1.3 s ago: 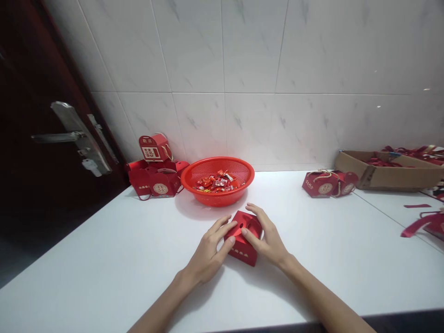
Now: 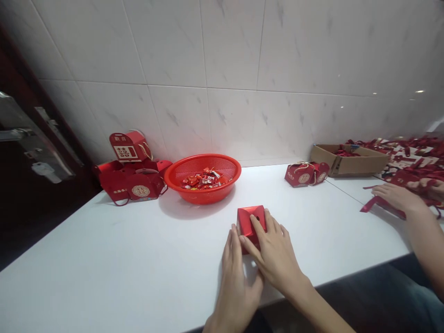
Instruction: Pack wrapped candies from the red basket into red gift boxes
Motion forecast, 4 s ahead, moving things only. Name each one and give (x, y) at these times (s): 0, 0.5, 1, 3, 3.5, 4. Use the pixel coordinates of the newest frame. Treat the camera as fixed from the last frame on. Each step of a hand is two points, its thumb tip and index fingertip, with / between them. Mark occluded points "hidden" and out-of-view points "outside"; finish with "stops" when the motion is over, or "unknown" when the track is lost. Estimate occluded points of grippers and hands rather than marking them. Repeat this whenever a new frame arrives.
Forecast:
red hexagonal gift box: (252, 228) (294, 204) (321, 190) stops
red arched gift box with rope handles: (130, 147) (130, 147) (130, 147) (131, 144) (149, 130) (227, 192)
left hand: (253, 262)/(233, 226) (198, 260)/(201, 252) (208, 264)/(214, 260) (136, 145)/(134, 144) (128, 131)/(134, 136) (215, 210)/(226, 219)
right hand: (243, 235)/(249, 217) (296, 200)/(296, 192) (322, 185)/(324, 179) unknown

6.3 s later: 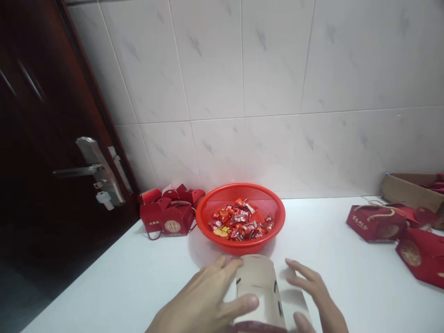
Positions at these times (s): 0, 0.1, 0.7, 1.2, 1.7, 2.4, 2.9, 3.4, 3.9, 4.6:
red arched gift box with rope handles: (259, 298) (262, 302) (259, 304) (259, 304) (260, 305) (259, 304) (259, 305) (258, 305) (258, 304) (262, 282)
left hand: (254, 300)/(247, 267) (254, 291)/(249, 270) (231, 224)/(233, 215) (238, 223)/(241, 217) (231, 211)/(243, 206) (241, 228)/(235, 223) (241, 221)/(237, 219) (236, 249)/(233, 242) (237, 213)/(246, 213) (245, 222)/(253, 220)

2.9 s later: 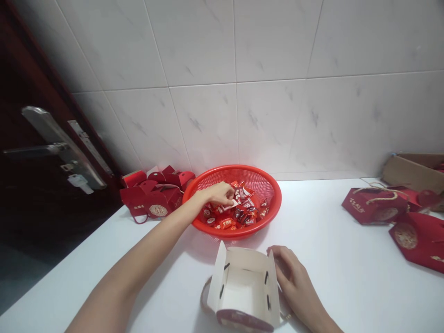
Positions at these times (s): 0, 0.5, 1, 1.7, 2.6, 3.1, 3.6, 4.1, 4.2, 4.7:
red arched gift box with rope handles: (245, 290) (244, 289) (244, 289) (247, 272) stops
left hand: (231, 204)/(227, 203) (225, 233)/(222, 226) (228, 197)/(237, 197) (236, 206)/(244, 203) (245, 209)/(244, 203) (229, 200)/(239, 200) (242, 208)/(245, 201) (238, 208)/(243, 204) (240, 200)/(244, 198) (238, 214)/(245, 207)
right hand: (273, 261)/(268, 259) (272, 261)/(267, 259) (273, 261)/(267, 260) (263, 196)/(259, 195) (252, 184)/(250, 184) stops

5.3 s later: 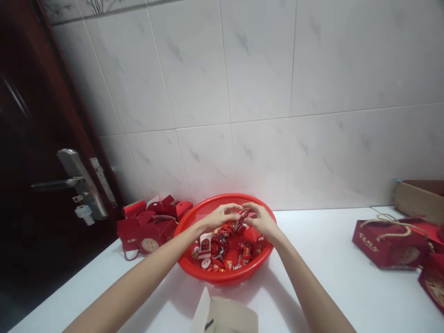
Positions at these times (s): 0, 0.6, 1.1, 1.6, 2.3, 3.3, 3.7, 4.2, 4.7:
handful of wrapped candies: (245, 217) (245, 212) (250, 208) (249, 209) (249, 211) stops
left hand: (242, 217)/(244, 212) (241, 214)/(239, 218) (235, 236)/(237, 236) (229, 250)/(241, 241) (238, 227)/(239, 231) (237, 209)/(241, 205) (239, 211)/(243, 210) (239, 209)/(241, 209) (218, 249)/(229, 239)
right hand: (245, 220)/(240, 208) (241, 213)/(246, 211) (246, 211)/(248, 209) (244, 214)/(248, 211) (244, 213)/(247, 213) (240, 212)/(243, 211) (236, 221)/(238, 218) (238, 219)/(241, 215) (240, 216)/(243, 214)

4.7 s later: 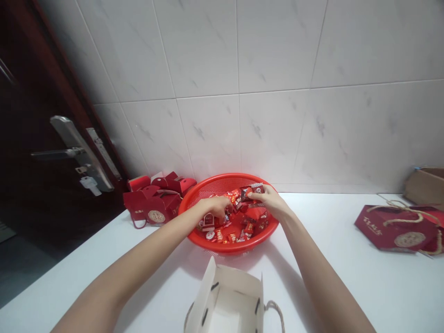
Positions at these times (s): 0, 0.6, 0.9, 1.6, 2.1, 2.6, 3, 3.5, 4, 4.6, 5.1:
red arched gift box with rope handles: (230, 302) (230, 302) (230, 302) (230, 302) (230, 302) (230, 302) (230, 302) (230, 302) (230, 302) (230, 302) (233, 325)
handful of wrapped candies: (253, 192) (254, 190) (255, 190) (255, 190) (255, 189) (253, 187) (254, 187) (255, 187) (254, 188) (238, 226) (231, 287)
left hand: (221, 224)/(231, 216) (232, 210)/(234, 205) (238, 203)/(240, 195) (230, 210)/(233, 212) (236, 221)/(235, 217) (237, 184)/(243, 187) (238, 184)/(241, 191) (231, 212)/(231, 214) (227, 207)/(229, 208) (224, 212)/(231, 211) (209, 311)/(211, 312)
right hand: (244, 194)/(247, 193) (246, 191)/(246, 189) (247, 190)/(246, 189) (247, 190)/(248, 189) (248, 190)/(248, 189) (249, 188)/(249, 187) (250, 186)/(250, 187) (252, 185)/(255, 189) (251, 184)/(252, 187) (243, 238)/(229, 225) (232, 307)/(230, 304)

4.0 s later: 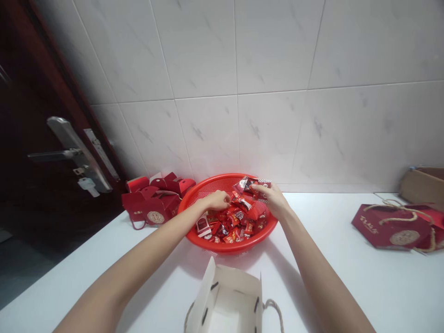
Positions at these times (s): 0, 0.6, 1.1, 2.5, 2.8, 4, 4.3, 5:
red arched gift box with rope handles: (230, 302) (230, 302) (237, 308) (241, 316) (242, 312) (244, 315) (242, 312) (245, 310)
handful of wrapped candies: (253, 188) (238, 224) (233, 280) outside hidden hidden (232, 326) outside
left hand: (226, 207)/(228, 208) (224, 213)/(230, 211) (209, 310)/(210, 311) outside/(201, 331) outside/(202, 331) outside outside outside/(204, 328)
right hand: (249, 184)/(251, 187) (242, 238)/(228, 225) (232, 305)/(229, 303) outside unknown

